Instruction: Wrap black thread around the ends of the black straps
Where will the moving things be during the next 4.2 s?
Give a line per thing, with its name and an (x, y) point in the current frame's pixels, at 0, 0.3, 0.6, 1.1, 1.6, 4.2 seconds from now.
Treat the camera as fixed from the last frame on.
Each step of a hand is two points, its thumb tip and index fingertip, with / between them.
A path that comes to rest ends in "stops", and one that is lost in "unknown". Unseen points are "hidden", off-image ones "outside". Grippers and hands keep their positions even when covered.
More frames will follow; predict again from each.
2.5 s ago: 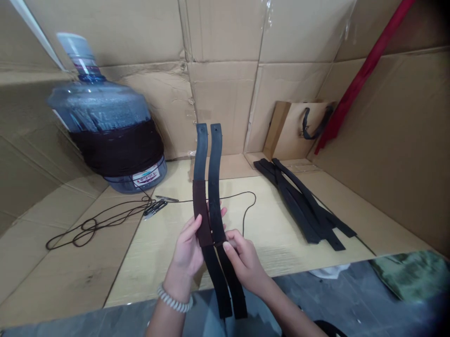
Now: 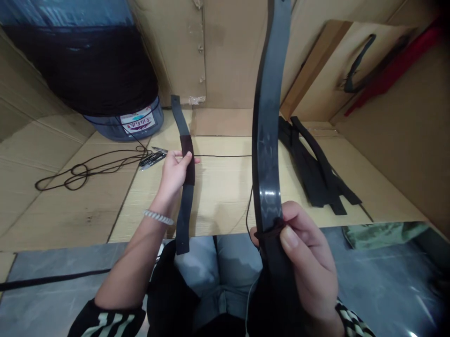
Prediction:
glossy curved black strap: (267, 178) (265, 176) (262, 172) (259, 168) (243, 173) (251, 222)
long black thread: (243, 156) (243, 156) (243, 156) (243, 156) (258, 153) (255, 162)
left hand: (193, 153)/(186, 156) (189, 158)/(185, 159) (187, 157)/(185, 159) (202, 159)/(202, 161) (237, 217)/(242, 213) (245, 219)/(236, 211)
right hand: (282, 228)/(274, 237) (279, 222)/(272, 228) (276, 223)/(268, 226) (271, 218)/(263, 223) (260, 214)/(252, 218) (243, 210)/(247, 228)

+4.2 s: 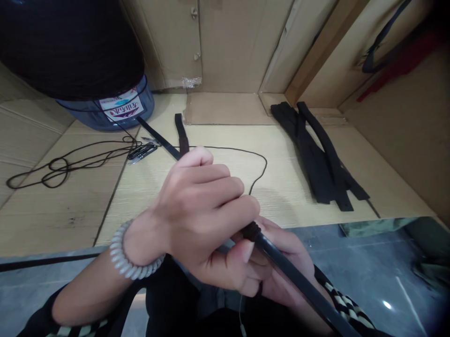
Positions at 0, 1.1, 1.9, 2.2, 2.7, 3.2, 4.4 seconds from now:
glossy curved black strap: (257, 236) (241, 143) (234, 141) (238, 146) (264, 160) (266, 161) (286, 202)
long black thread: (266, 162) (270, 158) (243, 191) (241, 195) (250, 204) (254, 205) (248, 176)
left hand: (250, 237)/(237, 222) (234, 181)/(236, 194) (218, 177)/(221, 197) (222, 180)/(224, 198) (241, 202)/(246, 201) (246, 204)/(243, 199) (250, 229)/(250, 197)
right hand: (246, 220)/(250, 240) (235, 192)/(236, 192) (247, 194)/(251, 208) (246, 201)/(251, 214) (258, 210)/(255, 218) (263, 209)/(262, 218) (279, 236)/(265, 230)

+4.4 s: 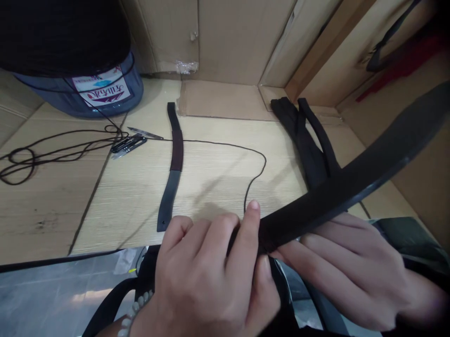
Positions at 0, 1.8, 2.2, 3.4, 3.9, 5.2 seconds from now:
glossy curved black strap: (302, 215) hidden hidden (289, 287) (297, 324) (331, 292)
long black thread: (253, 180) hidden hidden hidden (210, 273) hidden

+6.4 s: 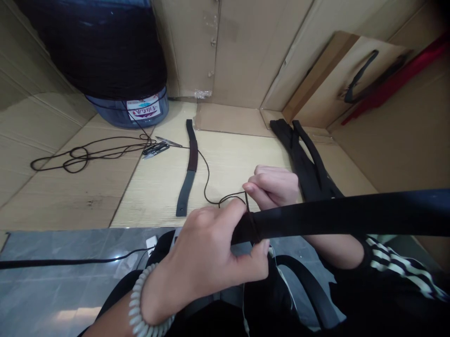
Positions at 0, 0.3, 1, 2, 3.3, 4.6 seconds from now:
glossy curved black strap: (299, 219) (301, 218) (305, 220) (276, 179) (255, 174) (257, 172)
long black thread: (253, 196) (252, 197) (257, 196) (253, 213) (240, 216) (251, 217)
left hand: (262, 239)/(242, 235) (260, 239)/(248, 222) (273, 244)/(255, 219) (248, 216)/(246, 191) (230, 210)/(226, 188) (232, 214)/(227, 179)

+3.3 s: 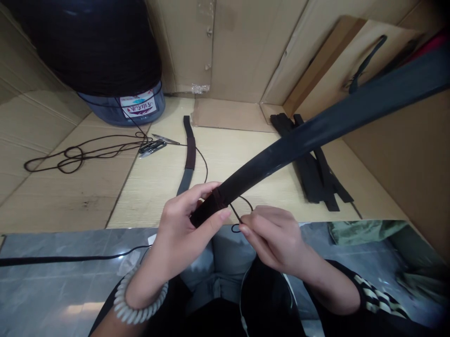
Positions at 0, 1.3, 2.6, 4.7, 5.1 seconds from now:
glossy curved black strap: (253, 171) (256, 169) (216, 163) (268, 227) (266, 212)
long black thread: (238, 216) (249, 217) (228, 200) (216, 201) (215, 201)
left hand: (227, 210)/(223, 187) (230, 215)/(223, 177) (202, 204)/(220, 235) (222, 251)/(232, 214) (216, 234)/(215, 208)
right hand: (241, 226)/(249, 239) (259, 234)/(267, 251) (230, 206)/(239, 222) (230, 211)/(228, 224) (228, 213)/(230, 223)

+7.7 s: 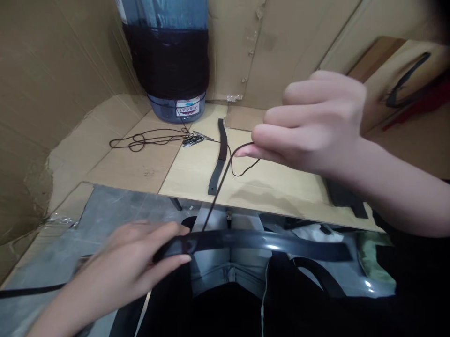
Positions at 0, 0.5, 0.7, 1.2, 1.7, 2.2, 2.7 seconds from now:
glossy curved black strap: (229, 241) (287, 228) (281, 224) (299, 235) (301, 241) (283, 226) (244, 129)
long black thread: (231, 156) (243, 158) (247, 158) (255, 159) (250, 169) (243, 176) (246, 171)
left hand: (184, 255)/(188, 235) (249, 231)/(247, 216) (255, 227)/(252, 218) (264, 244)/(252, 227) (266, 243)/(256, 234) (242, 232)/(248, 211) (223, 165)/(218, 156)

